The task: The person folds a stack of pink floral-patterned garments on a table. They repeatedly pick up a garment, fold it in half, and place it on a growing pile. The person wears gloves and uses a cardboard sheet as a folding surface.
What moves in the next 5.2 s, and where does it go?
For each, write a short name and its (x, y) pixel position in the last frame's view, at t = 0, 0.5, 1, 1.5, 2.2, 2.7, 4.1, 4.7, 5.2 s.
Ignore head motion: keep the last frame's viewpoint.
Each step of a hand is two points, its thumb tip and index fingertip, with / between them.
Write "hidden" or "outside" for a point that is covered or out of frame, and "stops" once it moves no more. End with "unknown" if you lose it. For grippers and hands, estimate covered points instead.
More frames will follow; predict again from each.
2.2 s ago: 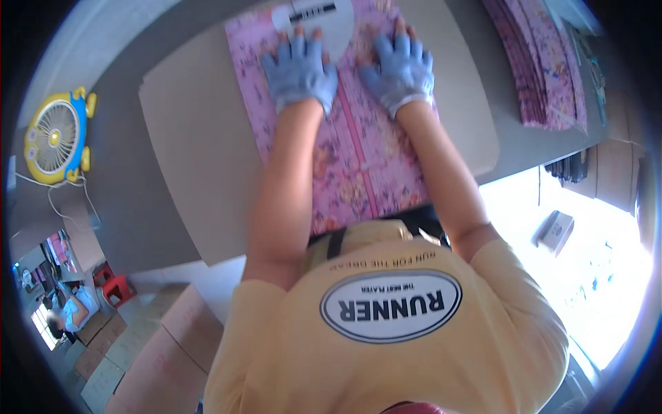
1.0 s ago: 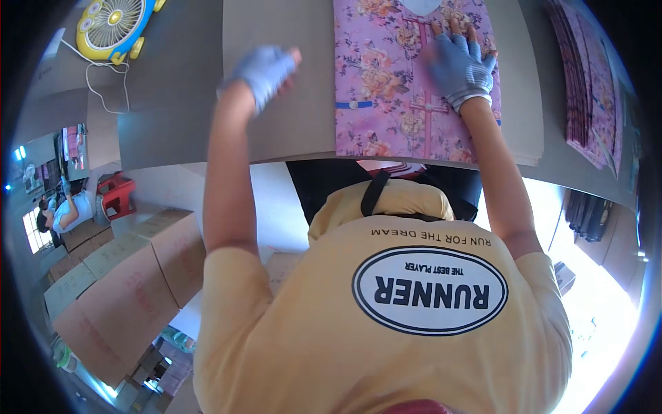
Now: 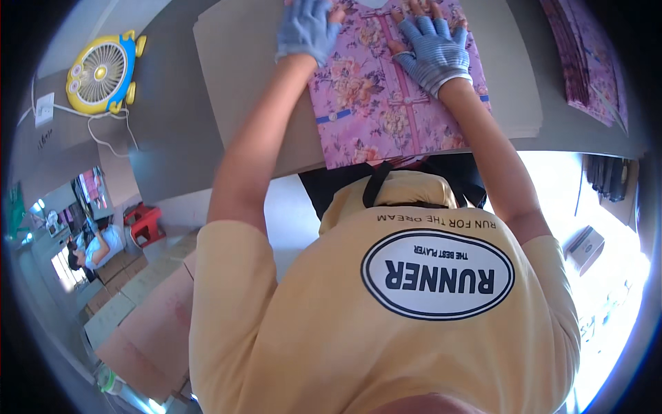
pink floral paper garment: (391, 67) (389, 65) (397, 65) (393, 65) (394, 69) (401, 63) (387, 29) (394, 59) (409, 67)
left hand: (340, 14)/outside (376, 32)/(363, 2) outside unknown
right hand: (398, 51)/(403, 14) (393, 52)/(400, 20) (417, 159)/(409, 131) (423, 152)/(411, 131) (415, 159)/(405, 147) (412, 165)/(401, 147) (440, 65)/(427, 40) outside (444, 146)/(431, 98)

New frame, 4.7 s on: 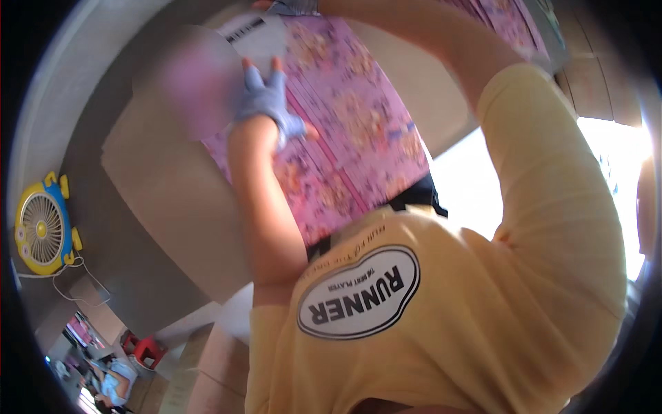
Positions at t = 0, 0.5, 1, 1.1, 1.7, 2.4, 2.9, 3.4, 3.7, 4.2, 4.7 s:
pink floral paper garment: (305, 124) (316, 135) (308, 121) (299, 115) (310, 134) (309, 129) outside outside stops
pink floral paper garment: (176, 197) (176, 197) (176, 197) (176, 197) (176, 197) (176, 197) (176, 197) (176, 197) (261, 104) (275, 107) (279, 97)
right hand: (259, 7)/outside (386, 186)/(356, 144) (295, 22)/outside outside (355, 123)/(330, 98) (423, 153)/(413, 133) (518, 65)/(516, 50) (465, 46)/(481, 29) (388, 44)/(408, 26) (403, 34)/(408, 24) (407, 24)/(412, 17)

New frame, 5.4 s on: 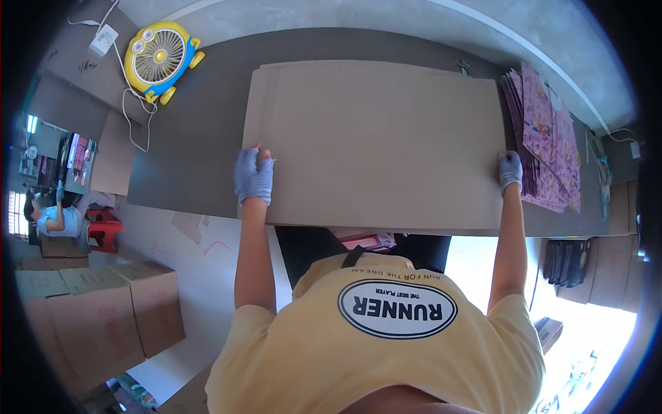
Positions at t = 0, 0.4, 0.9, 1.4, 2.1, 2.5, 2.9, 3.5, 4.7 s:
pink floral paper garment: (388, 143) (387, 144) (401, 150) (386, 156) (381, 155) (378, 161) (378, 162) (379, 170) (396, 167)
left hand: (267, 153)/(258, 146) (272, 147)/(258, 144) (346, 99)/(334, 82) (371, 124)/(365, 103) (370, 131)/(370, 110) (351, 87)/(338, 73) (365, 95)/(352, 78) (381, 129)/(380, 108) (402, 144)/(391, 124)
right hand: (500, 150)/(504, 152) (502, 142)/(504, 145) (471, 114)/(470, 96) (398, 129)/(413, 104) (388, 138)/(404, 114) (386, 139)/(402, 115) (387, 138)/(403, 115) (407, 101)/(412, 81) (293, 84)/(289, 59)

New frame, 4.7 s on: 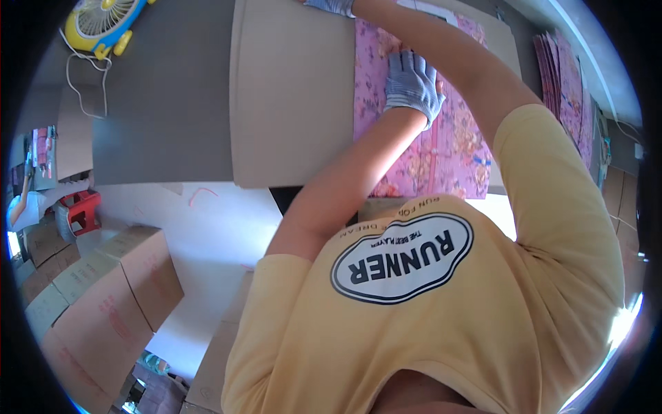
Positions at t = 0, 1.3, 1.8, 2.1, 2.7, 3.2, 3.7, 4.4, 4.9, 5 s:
pink floral paper garment: (424, 109) (417, 99) (406, 87) (419, 105) (398, 108) (389, 117) (395, 120) (408, 120) (380, 112) (383, 116)
left hand: (438, 87)/(425, 61) (439, 202)/(452, 172) (424, 194)/(436, 166) (425, 198)/(435, 173) (416, 74)/(413, 42) (409, 88)/(411, 57) (439, 110)/(446, 76) (467, 144)/(476, 97) (453, 27)/(443, 3) (460, 48)/(454, 21)
right hand: outside outside (290, 126)/(267, 98) (386, 195)/(379, 165) (452, 195)/(437, 191) (430, 192)/(425, 185) (397, 199)/(394, 209) (408, 207)/(390, 188) (405, 209)/(385, 197) (399, 204)/(379, 192)

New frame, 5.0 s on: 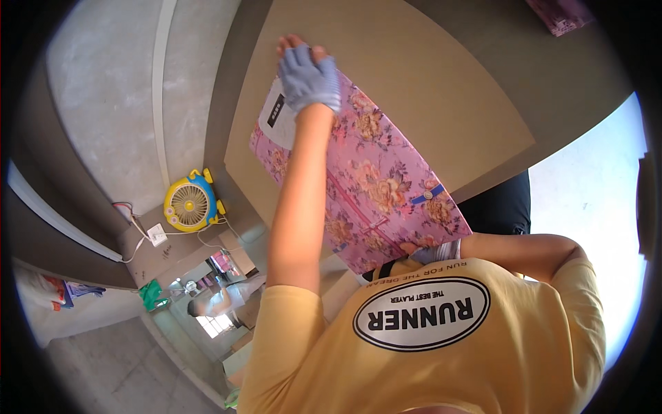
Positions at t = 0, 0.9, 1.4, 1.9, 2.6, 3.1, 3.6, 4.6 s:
pink floral paper garment: (352, 171) outside hidden hidden hidden hidden hidden hidden
pink floral paper garment: (424, 98) (424, 98) (424, 98) (345, 117) (366, 104) (366, 109) (380, 78) (376, 97)
left hand: (320, 51)/(291, 37) (363, 272)/(335, 233) (413, 231)/(400, 200) (410, 220)/(400, 196) (293, 202)/(288, 205) (238, 194)/(229, 170) (307, 118)/(286, 106) (283, 117)/(268, 111)
right hand: (413, 235)/(396, 230) (603, 143)/(601, 116) unknown

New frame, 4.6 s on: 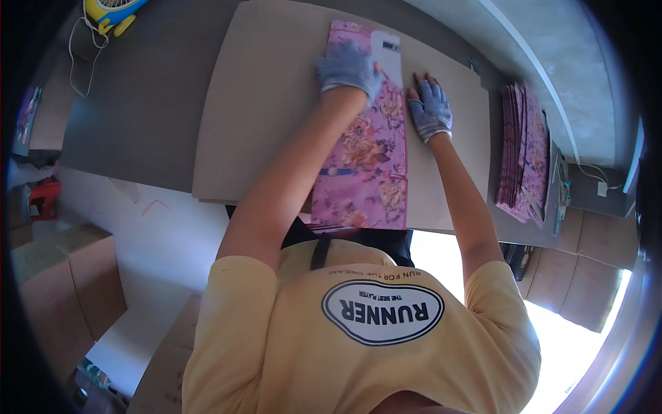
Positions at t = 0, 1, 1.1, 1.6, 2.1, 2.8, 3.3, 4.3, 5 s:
pink floral paper garment: (398, 135) (437, 143) (437, 145) (398, 152) (411, 167) (399, 119) (394, 107) (380, 142) (408, 165)
left hand: (378, 72)/(362, 49) (415, 85)/(412, 42) (415, 84)/(409, 42) (352, 59)/(326, 40) (330, 191)/(315, 151) (388, 183)/(377, 143) (387, 223)/(396, 191) (333, 236)/(339, 221) (313, 198)/(310, 201)
right hand: (410, 91)/(418, 74) (419, 98)/(421, 86) (425, 96)/(425, 85) (402, 103)/(402, 95) (400, 106)/(403, 101) (338, 54)/(346, 28) (295, 5)/outside (292, 6)/outside (259, 196)/(243, 156)

